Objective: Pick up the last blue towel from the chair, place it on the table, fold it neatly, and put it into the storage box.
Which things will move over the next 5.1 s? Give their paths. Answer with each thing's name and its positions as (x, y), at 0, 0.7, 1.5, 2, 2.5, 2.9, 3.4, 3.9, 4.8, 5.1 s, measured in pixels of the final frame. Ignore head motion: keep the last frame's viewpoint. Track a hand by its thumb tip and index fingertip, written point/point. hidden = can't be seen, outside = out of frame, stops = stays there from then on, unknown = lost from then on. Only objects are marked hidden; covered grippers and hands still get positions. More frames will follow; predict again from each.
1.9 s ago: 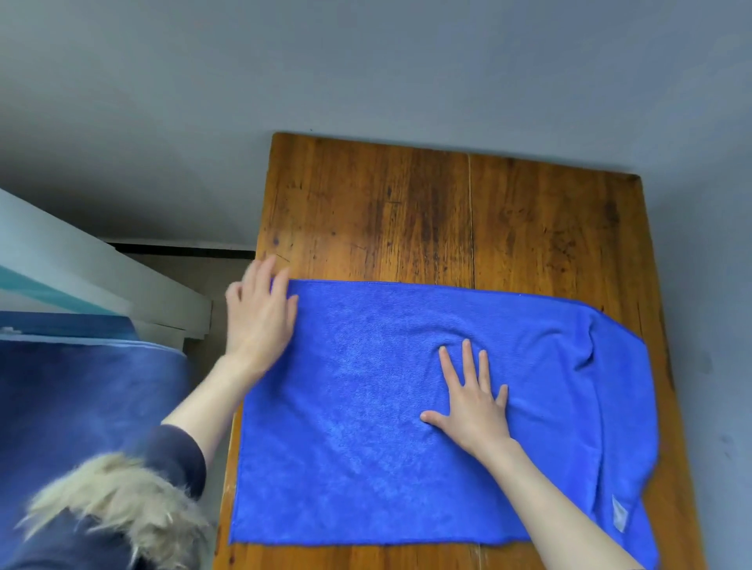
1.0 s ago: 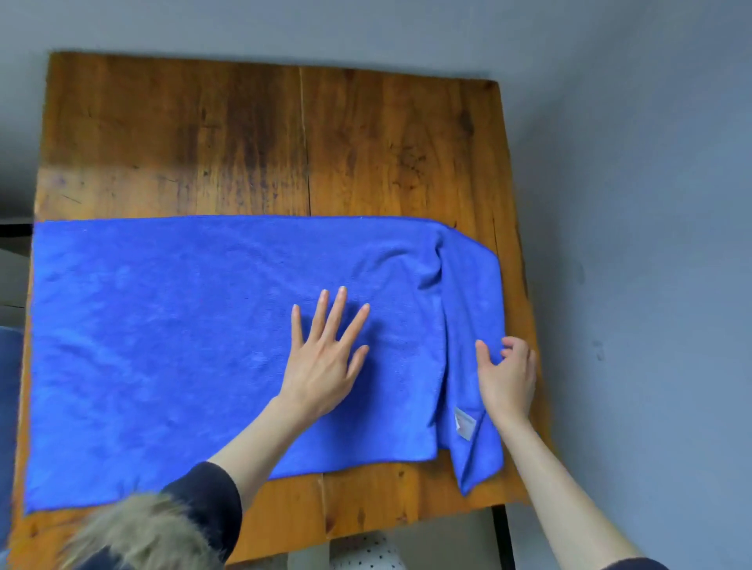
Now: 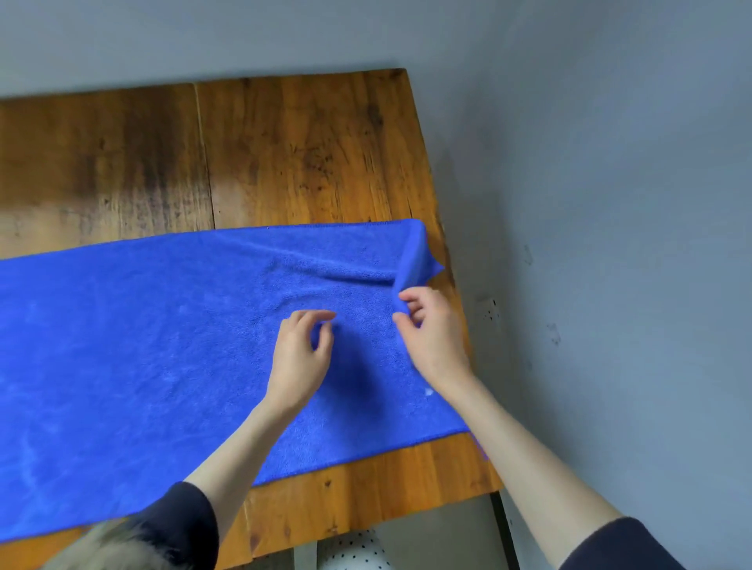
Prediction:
blue microfiber towel: (229, 358) (222, 361) (39, 420) (66, 407) (135, 381) (228, 396) (248, 417) (243, 419) (243, 404) (245, 402)
left hand: (325, 323)/(336, 315) (370, 326)/(360, 333) (22, 353)/(34, 363) outside (33, 423)/(25, 395) (134, 360)/(146, 328) (176, 335)/(193, 300) (109, 334)/(106, 339) (85, 288)/(88, 291) (113, 280)/(110, 284)
right hand: (398, 313)/(394, 299) (419, 263)/(421, 275) (64, 204)/(85, 236) (26, 307)/(51, 283) (188, 332)/(191, 282) (301, 374)/(324, 341) (328, 385)/(348, 392) (319, 281)/(320, 296) (348, 247)/(349, 247) (333, 235)/(337, 242)

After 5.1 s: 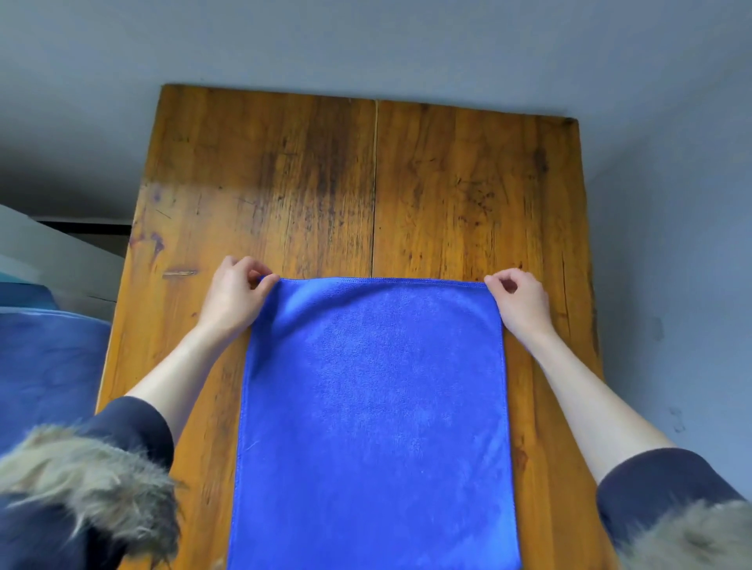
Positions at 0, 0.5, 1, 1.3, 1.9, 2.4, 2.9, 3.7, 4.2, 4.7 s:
blue microfiber towel: (376, 423) (376, 419) (377, 429) (373, 448) hidden hidden hidden (78, 381) outside (286, 423)
left hand: (275, 274)/(269, 277) (275, 290)/(268, 285) (260, 297)/(248, 295) (187, 308)/(159, 308) unknown
right hand: (488, 274)/(486, 280) (470, 292)/(475, 296) (491, 286)/(491, 291) (541, 271)/(544, 283) unknown

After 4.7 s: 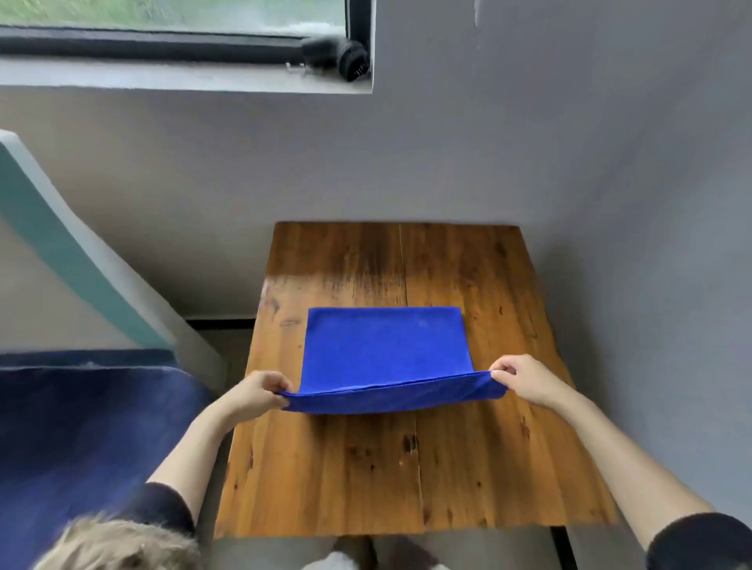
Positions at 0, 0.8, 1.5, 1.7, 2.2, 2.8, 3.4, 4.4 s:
blue microfiber towel: (388, 362) (398, 397) (393, 393) (393, 392) (393, 393) (393, 393) (395, 395) (373, 362)
left hand: (282, 402)/(291, 400) (312, 361)/(319, 364) (313, 348)/(314, 351) (312, 349)/(305, 353) (380, 388)/(378, 366) (353, 381)/(351, 358) (309, 394)/(299, 394) (310, 335)/(311, 329)
right hand: (492, 372)/(488, 379) (482, 359)/(480, 376) (471, 347)/(471, 354) (470, 345)/(471, 351) (403, 393)/(409, 367) (437, 384)/(446, 361) (363, 401)/(371, 375) (354, 376)/(373, 340)

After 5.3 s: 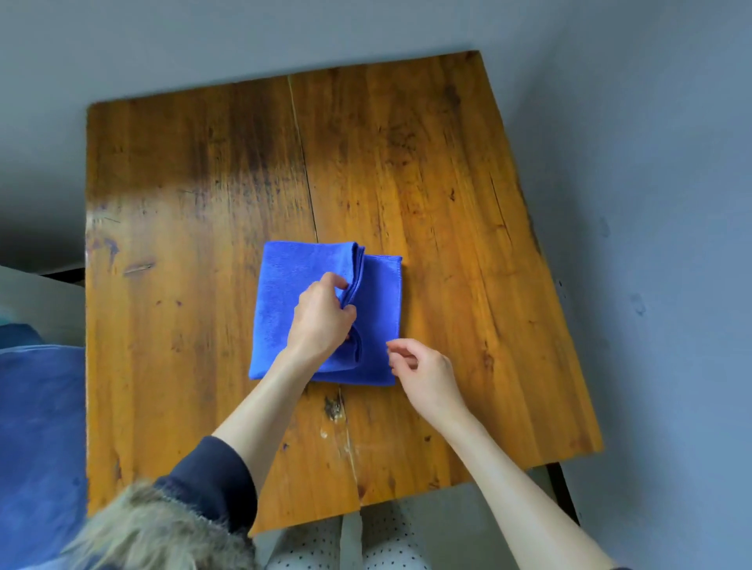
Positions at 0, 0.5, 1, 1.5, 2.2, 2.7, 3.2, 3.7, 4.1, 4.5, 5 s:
blue microfiber towel: (329, 313) (339, 315) (346, 315) (345, 313) (341, 314) (341, 314) (339, 315) (337, 320) (314, 349) (52, 489) outside
left hand: (345, 303)/(345, 284) (381, 309)/(380, 289) (323, 300)/(314, 272) (325, 302)/(305, 270) (345, 334)/(342, 295) (330, 322)/(323, 284) (290, 311)/(279, 302) (288, 321)/(280, 310) (258, 365)/(253, 349) outside outside
right hand: (394, 352)/(385, 344) (403, 335)/(390, 340) (391, 277)/(389, 273) (373, 325)/(389, 329) (361, 319)/(368, 275) (380, 307)/(392, 271) (389, 309)/(397, 320) (379, 309)/(380, 315) (351, 328)/(357, 313) (104, 418)/(92, 412) outside

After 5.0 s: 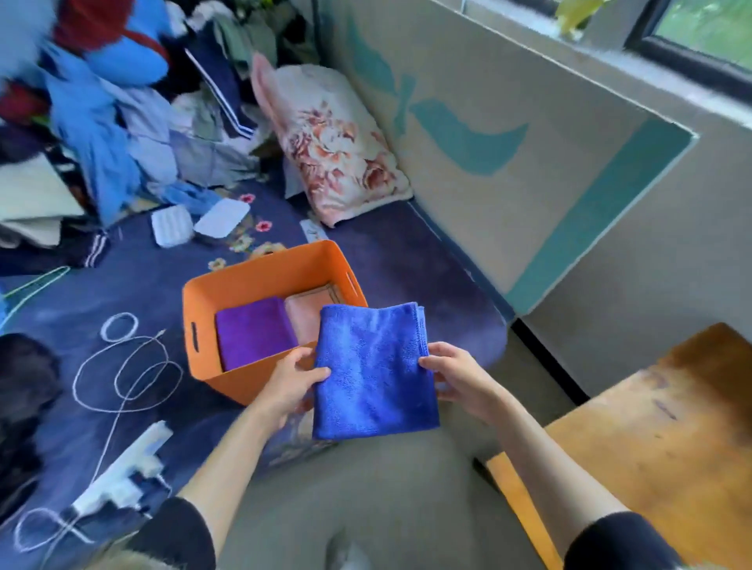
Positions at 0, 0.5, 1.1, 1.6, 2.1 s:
blue microfiber towel: (375, 371) (298, 300) (311, 307) (309, 307) (314, 316)
left hand: (329, 373)/(324, 356) (264, 306)/(257, 300) (287, 320)/(285, 313) (290, 322)/(284, 306) (309, 336)/(295, 297)
right hand: (420, 366)/(412, 355) (325, 285)/(324, 285) (328, 292)/(328, 289) (326, 306)/(323, 282) (322, 331)/(316, 292)

